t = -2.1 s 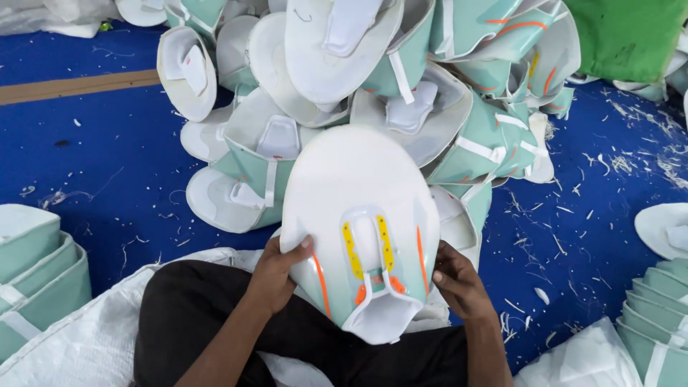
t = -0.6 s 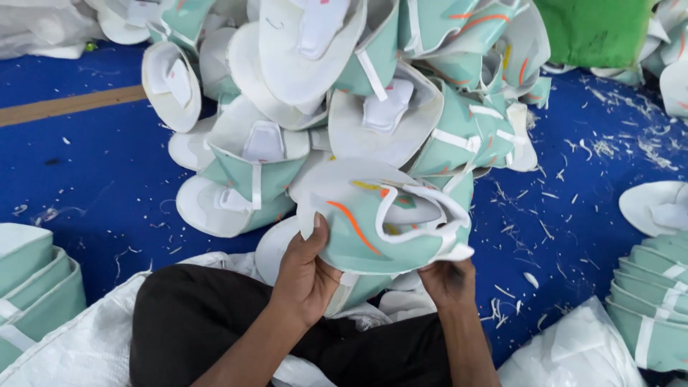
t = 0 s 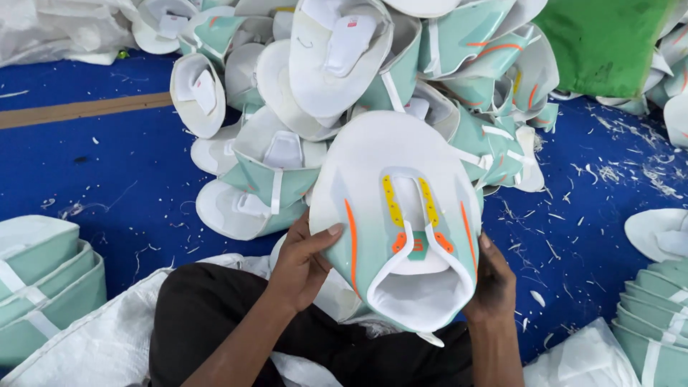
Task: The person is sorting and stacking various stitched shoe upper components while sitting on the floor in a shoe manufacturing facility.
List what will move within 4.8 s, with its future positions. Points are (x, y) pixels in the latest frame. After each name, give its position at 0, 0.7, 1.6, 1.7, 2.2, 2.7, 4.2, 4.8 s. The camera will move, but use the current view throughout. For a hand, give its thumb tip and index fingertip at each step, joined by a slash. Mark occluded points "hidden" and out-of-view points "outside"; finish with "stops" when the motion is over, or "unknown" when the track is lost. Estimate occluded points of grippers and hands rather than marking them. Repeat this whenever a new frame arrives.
mint and white shoe upper: (396, 220) (382, 228) (392, 239) (392, 243) (388, 247) (384, 254) (369, 249) (300, 248)
left hand: (335, 228)/(341, 200) (399, 258)/(366, 216) (349, 257)/(343, 236) (350, 256)/(346, 242) (338, 236)/(342, 237) (342, 222)/(335, 235) (308, 234)/(298, 218) (277, 290)/(279, 268)
right hand: (489, 239)/(466, 224) (443, 260)/(426, 242) (471, 261)/(456, 231) (464, 254)/(450, 231) (441, 245)/(433, 235) (445, 237)/(429, 235) (429, 255)/(419, 246) (344, 309)/(340, 257)

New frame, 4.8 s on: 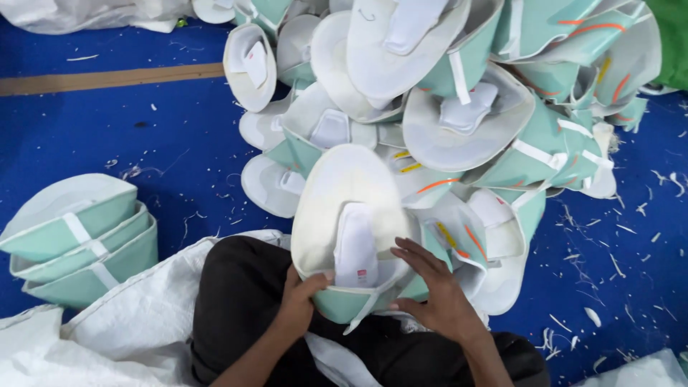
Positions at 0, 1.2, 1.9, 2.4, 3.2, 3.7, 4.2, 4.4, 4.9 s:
mint and white shoe upper: (353, 236) (351, 186) (45, 154) (45, 164) (57, 187) (81, 189) stops
mint and white shoe upper: (323, 129) (323, 129) (323, 129) (323, 129) (323, 129) (323, 129) (329, 144) (352, 193) (415, 212)
left hand: (325, 275)/(326, 253) (342, 277)/(356, 261) (100, 190)/(102, 187) (122, 234)/(125, 221) (105, 215)/(111, 199) (206, 198)/(203, 176) (317, 153)/(294, 153) (333, 237)/(309, 220) (374, 209)/(361, 192)
right hand: (392, 304)/(393, 251) (480, 254)/(487, 245) (489, 252)/(486, 251) (480, 250)/(478, 242) (477, 252)/(474, 243) (470, 258)/(471, 249) (461, 245)/(463, 236) (457, 245)/(459, 237) (462, 231)/(455, 220)

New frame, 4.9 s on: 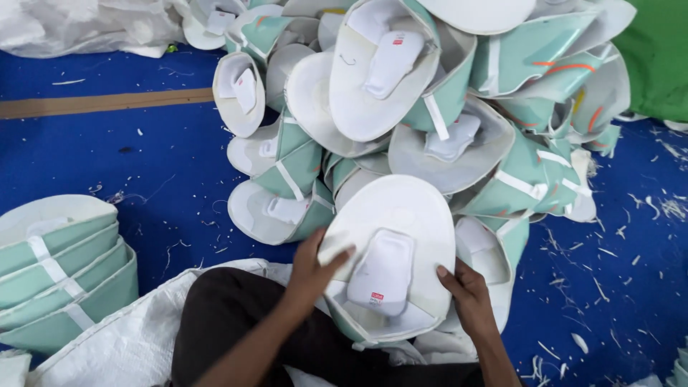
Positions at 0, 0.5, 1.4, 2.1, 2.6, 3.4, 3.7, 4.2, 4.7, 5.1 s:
mint and white shoe upper: (387, 258) (416, 235) (434, 193) (446, 204) (475, 228) (385, 227) (407, 251) (395, 255) (405, 259) (418, 271)
left hand: (350, 249)/(339, 230) (356, 171)/(338, 167) (386, 118)/(378, 109) (367, 157)/(364, 145) (358, 179)/(371, 163) (402, 288)/(422, 269) (398, 286)/(403, 269) (341, 308)/(356, 263) (350, 257)/(355, 240) (363, 256)/(362, 244)
right hand: (439, 269)/(433, 256) (480, 221)/(464, 219) (514, 185)/(494, 177) (530, 192)/(510, 180) (533, 232)/(539, 211) (495, 243)/(472, 228) (456, 267)/(445, 250) (457, 285)/(441, 261) (461, 282)/(469, 255) (480, 277)/(480, 255)

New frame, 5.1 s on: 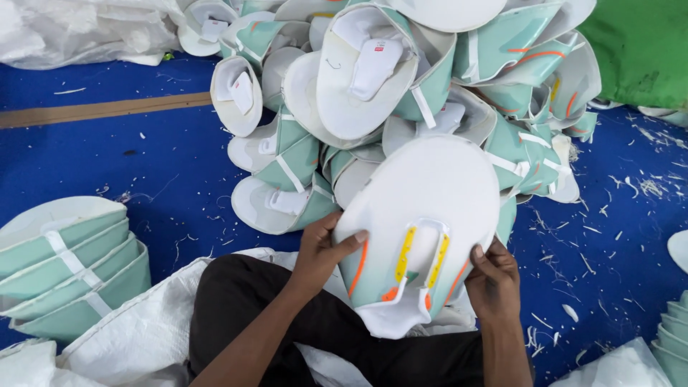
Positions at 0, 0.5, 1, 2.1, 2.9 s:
mint and white shoe upper: (417, 234) (407, 273) (398, 285) (409, 225) (328, 196)
left hand: (364, 235)/(363, 225) (362, 227)/(359, 240) (363, 229)/(353, 250) (326, 207)/(344, 205) (343, 251)/(342, 234)
right hand: (475, 249)/(473, 229) (457, 255)/(456, 238) (459, 237)/(450, 236) (484, 238)/(467, 225) (414, 270)/(440, 247)

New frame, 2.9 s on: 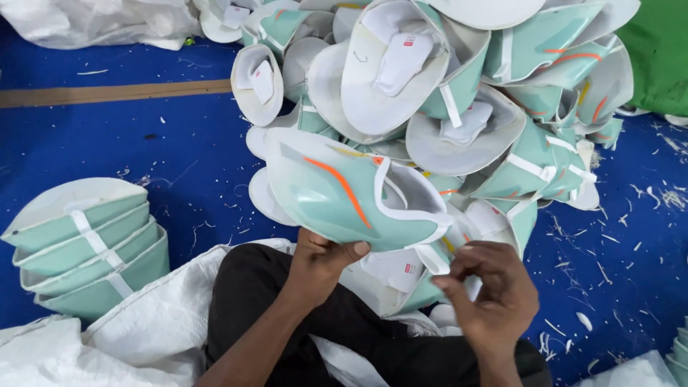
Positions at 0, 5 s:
mint and white shoe upper: (353, 193) outside
nested stack of mint shoe uppers: (97, 267) outside
left hand: (364, 249)/(364, 233) outside
right hand: (438, 273)/(466, 252) (477, 272)/(476, 266)

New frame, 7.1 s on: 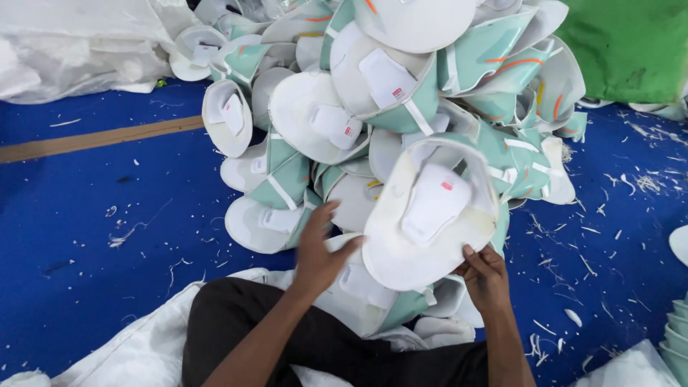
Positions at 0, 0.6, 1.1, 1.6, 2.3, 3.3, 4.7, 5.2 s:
mint and white shoe upper with red label: (432, 213) (435, 213) (407, 270) (393, 263) (395, 266) (388, 270) (397, 270) (401, 270)
left hand: (359, 239)/(334, 201) (332, 203)/(328, 187) (363, 233)/(361, 204) (363, 217)/(364, 207) (385, 234)/(376, 213) (401, 206)/(381, 188) (399, 231)/(389, 201) (393, 228)/(382, 211)
right hand: (468, 246)/(459, 239) (470, 246)/(462, 237) (463, 258)/(466, 239) (449, 254)/(447, 235) (446, 259)/(443, 237) (429, 265)/(426, 246) (441, 255)/(436, 239) (445, 252)/(441, 237)

